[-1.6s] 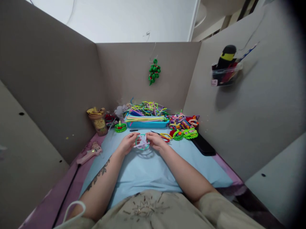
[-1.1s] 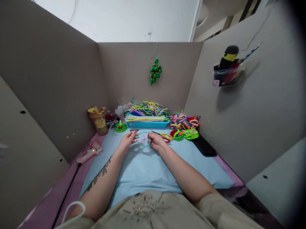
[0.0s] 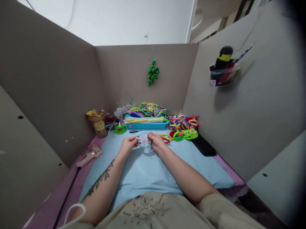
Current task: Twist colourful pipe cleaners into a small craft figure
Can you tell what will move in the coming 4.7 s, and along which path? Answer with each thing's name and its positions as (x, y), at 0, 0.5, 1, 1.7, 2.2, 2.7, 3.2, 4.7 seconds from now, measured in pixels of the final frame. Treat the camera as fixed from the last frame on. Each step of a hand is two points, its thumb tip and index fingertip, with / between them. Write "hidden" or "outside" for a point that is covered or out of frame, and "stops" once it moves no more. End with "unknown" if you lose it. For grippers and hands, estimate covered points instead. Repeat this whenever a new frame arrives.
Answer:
right hand: (147, 134)/(149, 136) (147, 135)/(148, 136) (140, 140)/(141, 141) (140, 141)/(138, 137) (141, 141)/(140, 139) (142, 141)/(141, 141) (142, 142)/(142, 142) (142, 143)/(143, 143)

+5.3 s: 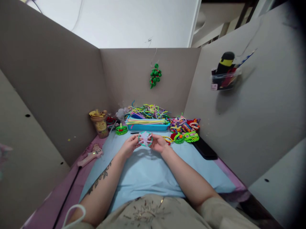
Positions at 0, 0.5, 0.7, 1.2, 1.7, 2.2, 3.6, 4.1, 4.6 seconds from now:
lilac and teal pipe cleaner frame: (144, 140) (144, 141) (143, 140) (145, 144) (143, 145) (144, 150) (143, 151) (142, 152) (144, 149)
left hand: (139, 137)/(141, 136) (139, 138)/(140, 136) (139, 138)/(140, 136) (143, 141)/(142, 137) (142, 141)/(140, 139) (143, 143)/(143, 139) (142, 142)/(141, 139) stops
right hand: (150, 135)/(150, 136) (149, 137)/(148, 136) (149, 137)/(148, 136) (148, 138)/(148, 136) (148, 136)/(149, 137) (145, 145)/(144, 142) (143, 142)/(143, 141) stops

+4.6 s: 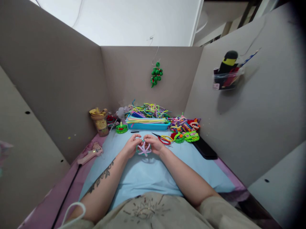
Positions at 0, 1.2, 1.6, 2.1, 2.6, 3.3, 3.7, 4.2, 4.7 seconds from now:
lilac and teal pipe cleaner frame: (144, 148) (140, 144) (144, 135) (144, 136) (142, 135) (141, 133) (144, 137) (145, 138) (138, 130)
left hand: (142, 140)/(141, 137) (137, 134)/(137, 134) (143, 141)/(140, 131) (142, 140)/(141, 132) (138, 134)/(136, 136) (138, 135)/(136, 135) (141, 138)/(139, 138) (142, 139)/(140, 139) (135, 134)/(131, 134)
right hand: (145, 140)/(145, 139) (144, 140)/(143, 140) (149, 133)/(150, 134) (149, 134)/(150, 134) (148, 136)/(146, 136) (151, 133)/(149, 130) (150, 135)/(149, 135) (149, 135)/(152, 137) (148, 136)/(148, 132)

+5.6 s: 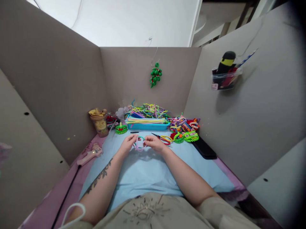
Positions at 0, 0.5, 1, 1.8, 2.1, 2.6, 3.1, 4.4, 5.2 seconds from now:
lilac and teal pipe cleaner frame: (140, 143) (142, 146) stops
left hand: (137, 136)/(139, 137) (142, 140)/(141, 142) stops

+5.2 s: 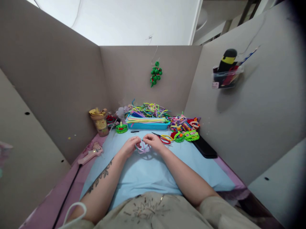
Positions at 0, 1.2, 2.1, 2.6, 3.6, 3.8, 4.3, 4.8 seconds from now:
lilac and teal pipe cleaner frame: (143, 147) (144, 147) (140, 138) (145, 137) (146, 140) (146, 140) (147, 141) (142, 139)
left hand: (141, 140)/(140, 143) (142, 141)/(141, 144) (136, 135)/(137, 135) (140, 138)/(139, 135) (142, 142)/(141, 140) (143, 141)/(143, 138) (143, 144)/(144, 142) (138, 138)/(138, 136)
right hand: (143, 140)/(144, 142) (144, 141)/(143, 143) (149, 132)/(146, 131) (150, 134)/(149, 131) (149, 134)/(150, 132) (149, 134)/(150, 132) (148, 136)/(150, 135) (150, 133)/(149, 133)

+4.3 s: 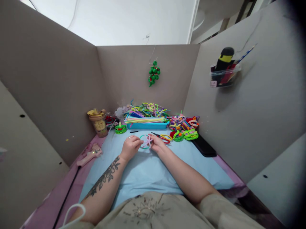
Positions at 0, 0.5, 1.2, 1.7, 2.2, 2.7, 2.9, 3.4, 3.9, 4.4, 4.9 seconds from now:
lilac and teal pipe cleaner frame: (146, 141) (141, 139) (142, 141) (142, 142) (144, 143) (145, 136) (145, 136) (140, 133) stops
left hand: (143, 145)/(143, 143) (137, 138)/(137, 137) (137, 138)/(137, 139) (138, 139)/(138, 140) (139, 139)/(138, 143) (139, 138)/(139, 135) (139, 137)/(139, 136) (135, 135)/(134, 134) stops
right hand: (147, 136)/(149, 135) (149, 132)/(148, 133) (145, 137)/(145, 140) (145, 137)/(144, 139) (146, 137)/(145, 138) (151, 133)/(148, 134) (150, 135)/(148, 134) (149, 135)/(147, 131) (149, 135)/(147, 135) (147, 136)/(147, 133) (148, 137)/(146, 135)

